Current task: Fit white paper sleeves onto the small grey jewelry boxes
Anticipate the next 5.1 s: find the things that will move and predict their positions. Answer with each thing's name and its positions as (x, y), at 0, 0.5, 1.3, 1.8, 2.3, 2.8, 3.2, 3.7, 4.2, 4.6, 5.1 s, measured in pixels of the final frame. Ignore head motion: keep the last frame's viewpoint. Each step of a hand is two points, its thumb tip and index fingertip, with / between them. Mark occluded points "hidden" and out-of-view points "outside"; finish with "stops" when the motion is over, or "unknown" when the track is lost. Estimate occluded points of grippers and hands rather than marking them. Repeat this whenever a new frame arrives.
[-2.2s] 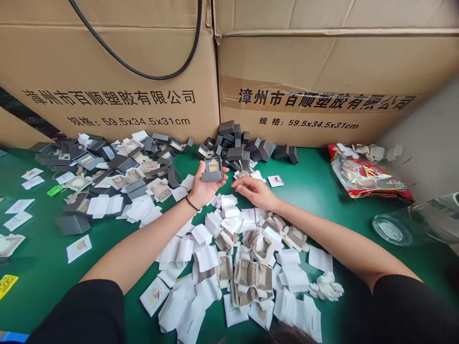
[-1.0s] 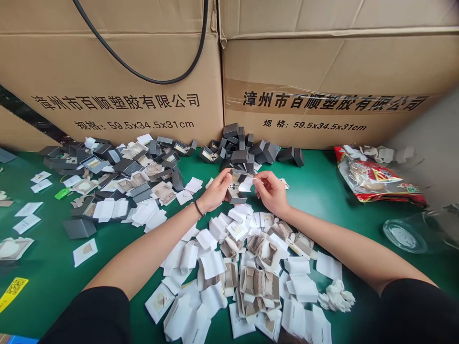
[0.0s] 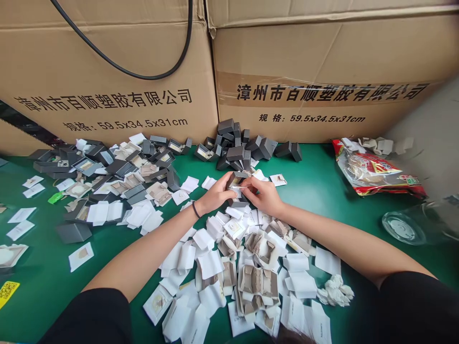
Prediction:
small grey hinged jewelry box: (239, 189) (240, 188) (238, 188) (237, 186) (237, 187) (237, 187) (237, 186) (235, 184) (226, 180) stops
white folded paper insert: (237, 191) (238, 191) (237, 190) (234, 186) (234, 186) (235, 186) (236, 190) (235, 189) (226, 183) (221, 178) (225, 180)
left hand: (239, 194)/(242, 183) (240, 194)/(245, 180) (235, 196)/(242, 179) (234, 194)/(238, 180) (234, 194)/(239, 180) (235, 192)/(239, 179) (237, 182)/(240, 176) (235, 179)/(238, 177) (224, 171)/(229, 170) (218, 169)/(226, 169) (223, 171)/(226, 167)
right hand: (244, 188)/(244, 190) (244, 189)/(242, 190) (248, 190)/(240, 191) (248, 187)/(236, 183) (247, 190)/(239, 185) (249, 190)/(238, 184) (250, 190)/(237, 183) (250, 192)/(238, 193) (256, 182)/(243, 182) (245, 199)/(246, 196) (255, 220)/(246, 207)

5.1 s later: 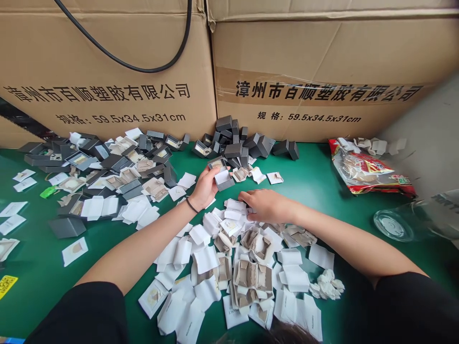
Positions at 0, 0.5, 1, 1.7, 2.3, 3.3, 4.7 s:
small grey hinged jewelry box: (222, 175) (222, 177) (228, 181) (238, 186) (240, 187) (233, 189) (219, 176)
white folded paper insert: (222, 177) (222, 179) (228, 187) (235, 191) (236, 191) (232, 192) (220, 176)
white folded paper insert: hidden hidden (246, 175) (239, 179) (239, 180) (233, 178) (220, 167)
left hand: (220, 168)/(223, 164) (222, 169)/(223, 164) (232, 178)/(231, 170) (235, 177)/(242, 173) (238, 179)/(243, 172) (237, 180)/(238, 178) (220, 170)/(226, 167)
right hand: (251, 217)/(242, 204) (248, 199)/(244, 199) (248, 175)/(245, 174) (246, 183)/(239, 179) (244, 184)/(234, 180) (244, 190)/(244, 179) (242, 185)/(237, 188)

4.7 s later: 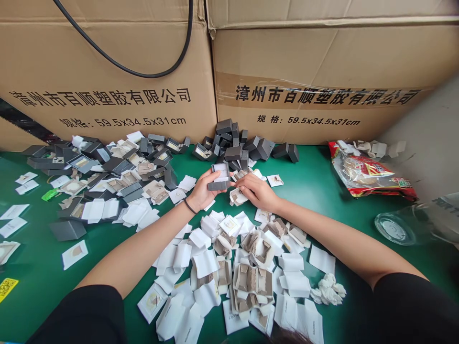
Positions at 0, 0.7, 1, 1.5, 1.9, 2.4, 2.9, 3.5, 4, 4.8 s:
small grey hinged jewelry box: (219, 179) (220, 182) (220, 182) (220, 184) (222, 187) (224, 190) (222, 188) (223, 188) (222, 187) (218, 181)
white folded paper insert: (220, 179) (222, 184) (221, 183) (222, 187) (223, 191) (224, 194) (223, 192) (223, 192) (223, 191) (221, 183)
white folded paper insert: (220, 170) (224, 175) (223, 174) (225, 176) (225, 178) (227, 180) (225, 178) (226, 178) (226, 177) (221, 173)
white paper sleeve with brown backing: (238, 197) (247, 173) (247, 173) (242, 180) (242, 178) stops
right hand: (242, 188)/(237, 191) (256, 167)/(252, 169) (256, 168)/(251, 170) (247, 179)/(245, 178) (242, 184)/(242, 174) (244, 183)/(241, 172) (244, 184)/(240, 173) (246, 182)/(241, 170) stops

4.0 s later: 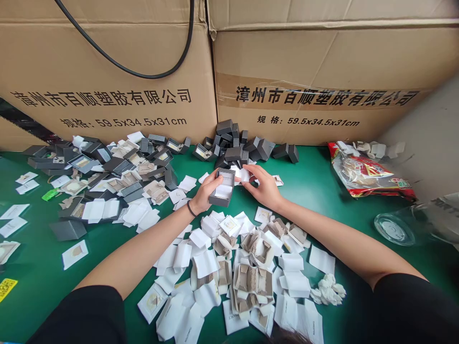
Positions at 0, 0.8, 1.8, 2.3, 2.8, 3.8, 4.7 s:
small grey hinged jewelry box: (222, 187) (219, 182) (219, 187) (219, 189) (225, 179) (234, 180) (229, 182)
white folded paper insert: (223, 191) (221, 183) (220, 190) (219, 193) (223, 181) hidden hidden
white paper sleeve with brown backing: (242, 176) (242, 176) (243, 174) (246, 171) (250, 165) (240, 177) (248, 169)
left hand: (225, 176)/(232, 173) (220, 171)/(229, 167) (222, 174)/(231, 173) (223, 176)/(237, 176) (214, 164)/(226, 163) (231, 181)/(232, 163) (223, 173)/(228, 167)
right hand: (245, 181)/(242, 167) (245, 184)/(242, 168) (246, 183)/(244, 169) (247, 179)/(248, 169) (247, 176)/(248, 160) (239, 189)/(237, 178) (254, 173)/(246, 170)

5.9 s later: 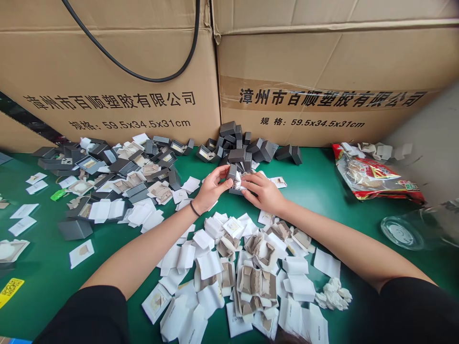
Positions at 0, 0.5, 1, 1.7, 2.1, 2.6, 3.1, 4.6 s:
small grey hinged jewelry box: (236, 180) (236, 179) (238, 182) (241, 186) stops
white paper sleeve with brown backing: (238, 180) (238, 178) (243, 186) (244, 190) (242, 192) (241, 191) hidden hidden
left hand: (234, 180)/(231, 167) (231, 178)/(229, 166) (239, 187)/(235, 171) (238, 185)/(238, 171) (238, 185)/(240, 173) (239, 186)/(240, 173) (238, 183)/(239, 172) (242, 186)/(240, 182)
right hand: (243, 192)/(238, 187) (244, 190)/(240, 186) (242, 190)/(243, 181) (243, 193)/(239, 191) (242, 196)/(239, 195) (239, 195)/(238, 194) (239, 197)/(236, 194) (245, 182)/(253, 192)

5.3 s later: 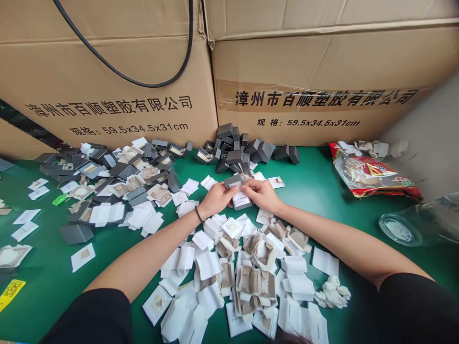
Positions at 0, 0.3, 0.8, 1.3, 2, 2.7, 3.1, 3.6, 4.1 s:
small grey hinged jewelry box: (239, 191) (240, 191) (246, 190) (246, 190) (247, 192) stops
left hand: (242, 189)/(236, 200) (241, 193)/(244, 190) (244, 199)/(245, 179) (243, 198)/(246, 184) stops

